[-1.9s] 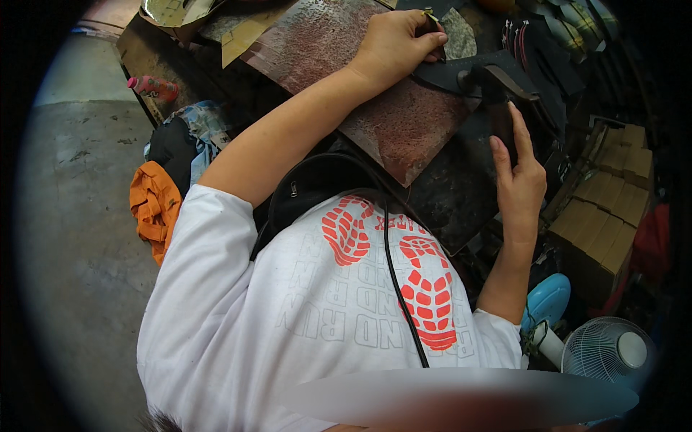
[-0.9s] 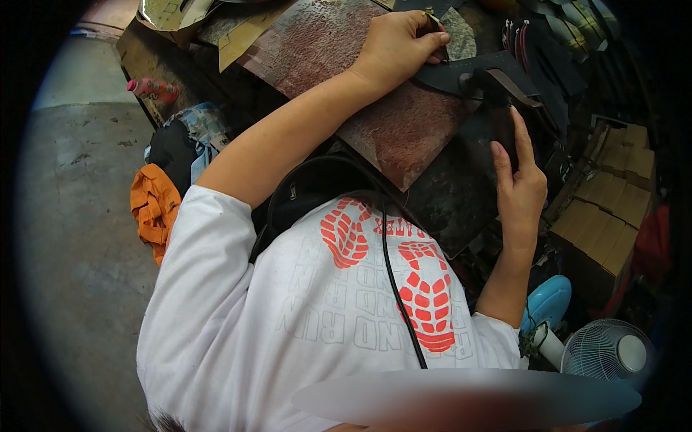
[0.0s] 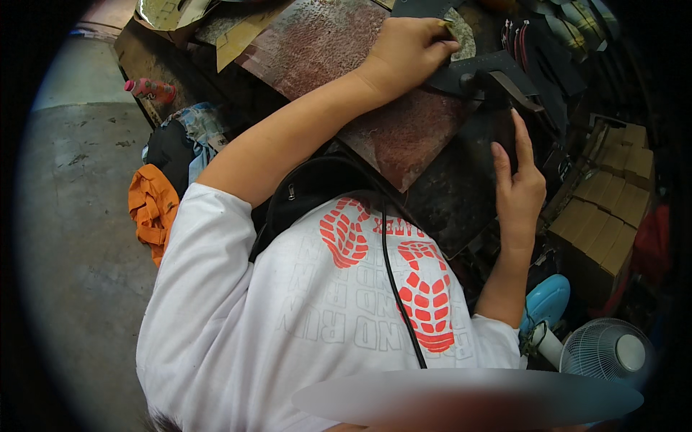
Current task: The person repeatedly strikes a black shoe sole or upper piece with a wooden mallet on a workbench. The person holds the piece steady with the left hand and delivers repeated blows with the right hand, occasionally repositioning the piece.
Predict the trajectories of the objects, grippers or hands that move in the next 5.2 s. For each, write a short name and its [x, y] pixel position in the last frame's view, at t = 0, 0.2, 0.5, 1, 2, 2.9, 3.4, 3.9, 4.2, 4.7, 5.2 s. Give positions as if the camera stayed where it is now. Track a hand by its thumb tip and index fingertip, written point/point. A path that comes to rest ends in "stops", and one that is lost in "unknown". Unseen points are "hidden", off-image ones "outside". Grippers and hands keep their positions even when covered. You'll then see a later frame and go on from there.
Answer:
hammer with dark wooden handle: [501, 113] [501, 112] [500, 115] [519, 119] [490, 113] [631, 218] [497, 108] [632, 248] [502, 109] [566, 115] [505, 116]
thin metal punch with yellow top: [448, 36] [424, 32] [402, 42] [419, 12] [419, 23] [456, 35] [427, 24] [455, 33] [429, 23] [441, 27] [435, 26]
black U-shaped shoe upper piece: [450, 78] [440, 72] [441, 73] [449, 60] [431, 71] [454, 85] [436, 75] [456, 85] [437, 75] [453, 81] [440, 77]
left hand: [458, 48]/[453, 44] [427, 16]/[420, 13] [400, 34]/[404, 29] [429, 25]/[429, 31] [424, 26]/[423, 27] [455, 46]/[450, 34] [431, 24]/[426, 28] [454, 46]/[451, 36] [441, 30]/[437, 27] [452, 40]/[445, 31] [445, 30]/[441, 29]
right hand: [496, 148]/[519, 114] [492, 145]/[516, 111] [492, 147]/[515, 115] [509, 151]/[531, 119] [486, 149]/[509, 113] [609, 191]/[597, 131] [494, 144]/[513, 108] [632, 218]/[614, 152] [501, 145]/[519, 111] [568, 166]/[587, 138] [505, 149]/[523, 113]

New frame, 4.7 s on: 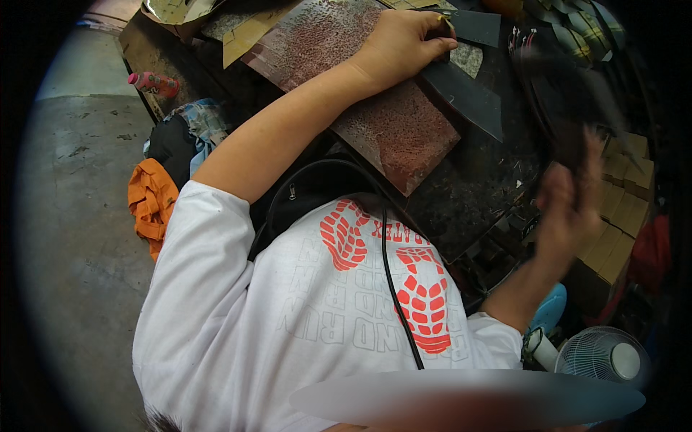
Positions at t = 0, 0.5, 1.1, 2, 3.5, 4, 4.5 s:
hammer with dark wooden handle: [568, 124] [507, 123] [631, 263] [630, 219] [501, 122] [625, 282] [503, 127]
thin metal punch with yellow top: [447, 32] [440, 32] [461, 37] [458, 39] [444, 36] [469, 48] [443, 35]
black U-shaped shoe upper piece: [456, 86] [444, 82] [460, 92] [462, 96] [439, 91] [455, 99] [438, 91]
left hand: [457, 45]/[451, 36] [450, 35]/[446, 34] [467, 53]/[463, 43] [464, 53]/[458, 45] [446, 38]/[440, 42] [467, 60]/[464, 51] [446, 36]/[443, 42]
right hand: [568, 174]/[587, 147] [505, 156]/[525, 120] [632, 244]/[617, 184] [600, 222]/[616, 179] [505, 146]/[524, 118] [635, 229]/[635, 164] [497, 161]/[518, 130]

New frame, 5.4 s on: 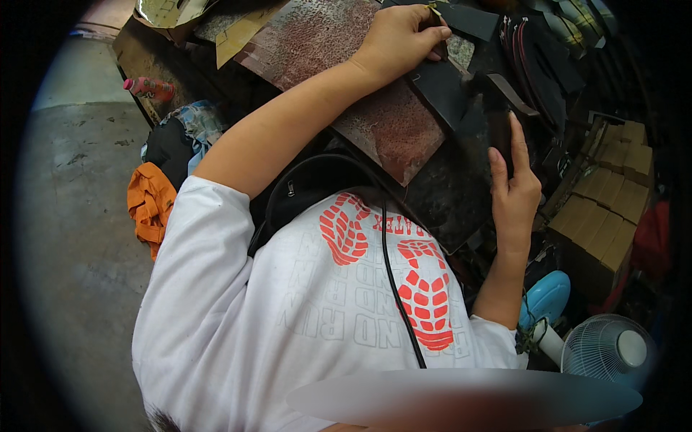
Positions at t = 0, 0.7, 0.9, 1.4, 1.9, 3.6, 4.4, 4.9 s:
hammer with dark wooden handle: [498, 117] [580, 137] [509, 122] [581, 146] [502, 126] [533, 134] [507, 147] [509, 151]
thin metal punch with yellow top: [440, 28] [479, 59] [453, 35] [457, 38] [455, 37] [484, 76] [434, 8] outside
black U-shaped shoe upper piece: [437, 84] [457, 101] [447, 94] [446, 93] [445, 95] [408, 34] [439, 81] [461, 9]
left hand: [447, 33]/[442, 36] [469, 66]/[467, 59] [459, 45]/[451, 42] [462, 53]/[456, 48] [461, 49]/[456, 42] [479, 86]/[476, 78] [443, 7]/[443, 14] outside
right hand: [496, 148]/[516, 108] [553, 159]/[569, 121] [499, 159]/[521, 121] [579, 207]/[581, 179] [501, 163]/[524, 128] [543, 176]/[574, 145] [505, 171]/[518, 147] [425, 60]/[426, 16]

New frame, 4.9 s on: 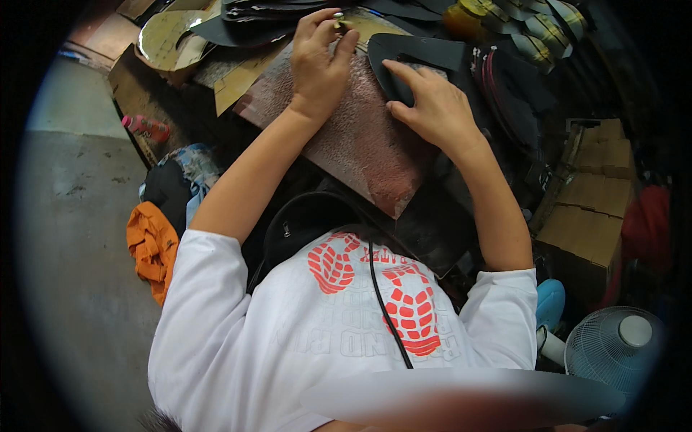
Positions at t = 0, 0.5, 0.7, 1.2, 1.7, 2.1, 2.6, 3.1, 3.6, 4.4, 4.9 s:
hammer with dark wooden handle: [476, 175] [474, 181] [474, 181] [474, 181] [474, 181] [474, 181] [474, 181] [486, 179] [451, 119] [451, 122] [556, 172]
thin metal punch with yellow top: [339, 27] [371, 37] [389, 46] [411, 55] [395, 46] [361, 27] [349, 39] [388, 70] [401, 63] [390, 58] [424, 64]
black U-shaped shoe upper piece: [424, 52] [518, 77] [510, 67] [499, 76] stops
black U-shaped shoe upper piece: hidden hidden hidden outside outside [325, 9] [415, 103] [413, 109] [413, 109] [405, 107] [428, 118]
left hand: [351, 31]/[348, 26] [385, 49]/[373, 39] [395, 56]/[384, 45] [413, 64]/[404, 53] [401, 54]/[392, 49] [368, 24]/[373, 28] [335, 22]/[340, 25] [397, 70]/[391, 59] [409, 58]/[405, 55] [398, 64]/[393, 58] [418, 74]/[417, 66]
right hand: [397, 102]/[396, 61] [491, 102]/[503, 69] [487, 112]/[499, 72] [451, 8]/outside outside outside [487, 128]/[474, 110] [490, 200]/[503, 181] [469, 140]/[475, 109] [456, 145]/[474, 111] [569, 149]/[572, 102]

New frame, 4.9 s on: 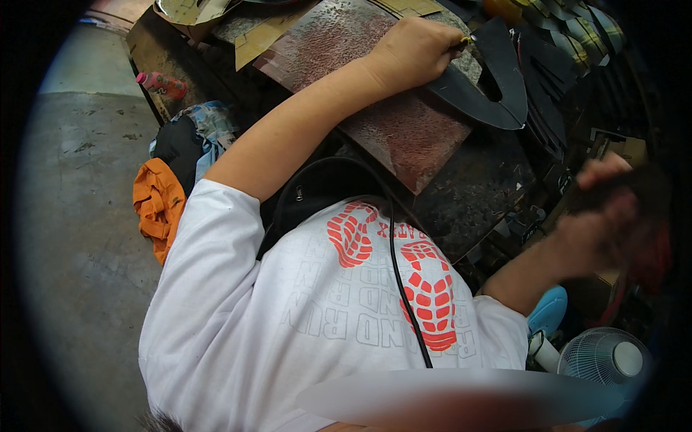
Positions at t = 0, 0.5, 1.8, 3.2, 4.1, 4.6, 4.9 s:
hammer with dark wooden handle: [619, 192] [494, 107] [512, 113] [511, 122] stops
thin metal punch with yellow top: [463, 42] [433, 32] [439, 36] [442, 37] [448, 41] [443, 34] [450, 46]
black U-shaped shoe upper piece: [465, 97] [440, 84] [449, 90] [454, 92] stops
left hand: [455, 51]/[456, 43] [439, 35]/[437, 33] [448, 48]/[444, 41] [453, 49]/[449, 46] [457, 54]/[454, 49] [456, 41]/[456, 39] [459, 57]/[455, 51]
right hand: [609, 163]/[617, 115] [495, 134]/[513, 102] [516, 148]/[534, 117] [504, 147]/[523, 117] [504, 150]/[522, 124] [501, 152]/[521, 125] [508, 155]/[527, 126]

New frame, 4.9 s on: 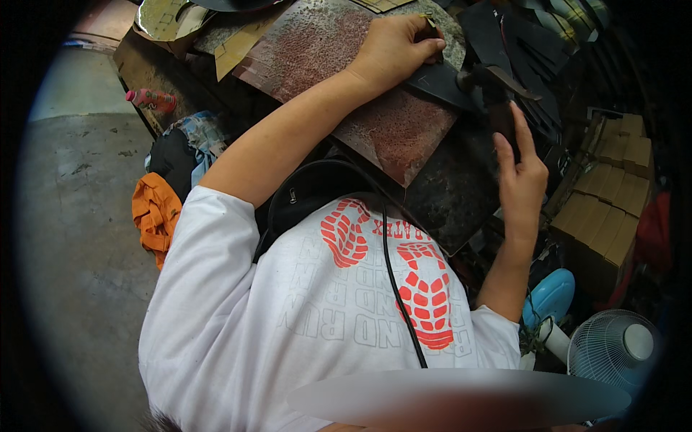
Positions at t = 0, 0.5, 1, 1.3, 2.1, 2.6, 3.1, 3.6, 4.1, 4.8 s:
hammer with dark wooden handle: [498, 109] [517, 108] [514, 113] [617, 189] [626, 261] [502, 117] [566, 127] [498, 128] [492, 115] [495, 111]
thin metal punch with yellow top: [432, 33] [458, 49] [437, 32] [468, 46] [463, 43] [451, 43] [483, 66] [403, 35] [378, 15] [422, 27]
black U-shaped shoe upper piece: [441, 84] [463, 89] [451, 86] [468, 91] [468, 93] [451, 89] [474, 97] [439, 73] [418, 63] [433, 76]
left hand: [443, 44]/[438, 38] [453, 59]/[452, 53] [447, 45]/[442, 38] [458, 57]/[463, 47] [461, 61]/[461, 50] [456, 47]/[453, 43] [475, 70]/[473, 60] [412, 35]/[415, 34] [385, 7]/[373, 5] [432, 41]/[429, 32]
right hand: [502, 141]/[520, 109] [506, 140]/[527, 107] [515, 150]/[536, 120] [587, 196]/[594, 143] [627, 243]/[637, 177] [501, 154]/[518, 124] [541, 162]/[562, 132] [491, 154]/[510, 126] [490, 140]/[509, 107] [500, 141]/[516, 110]

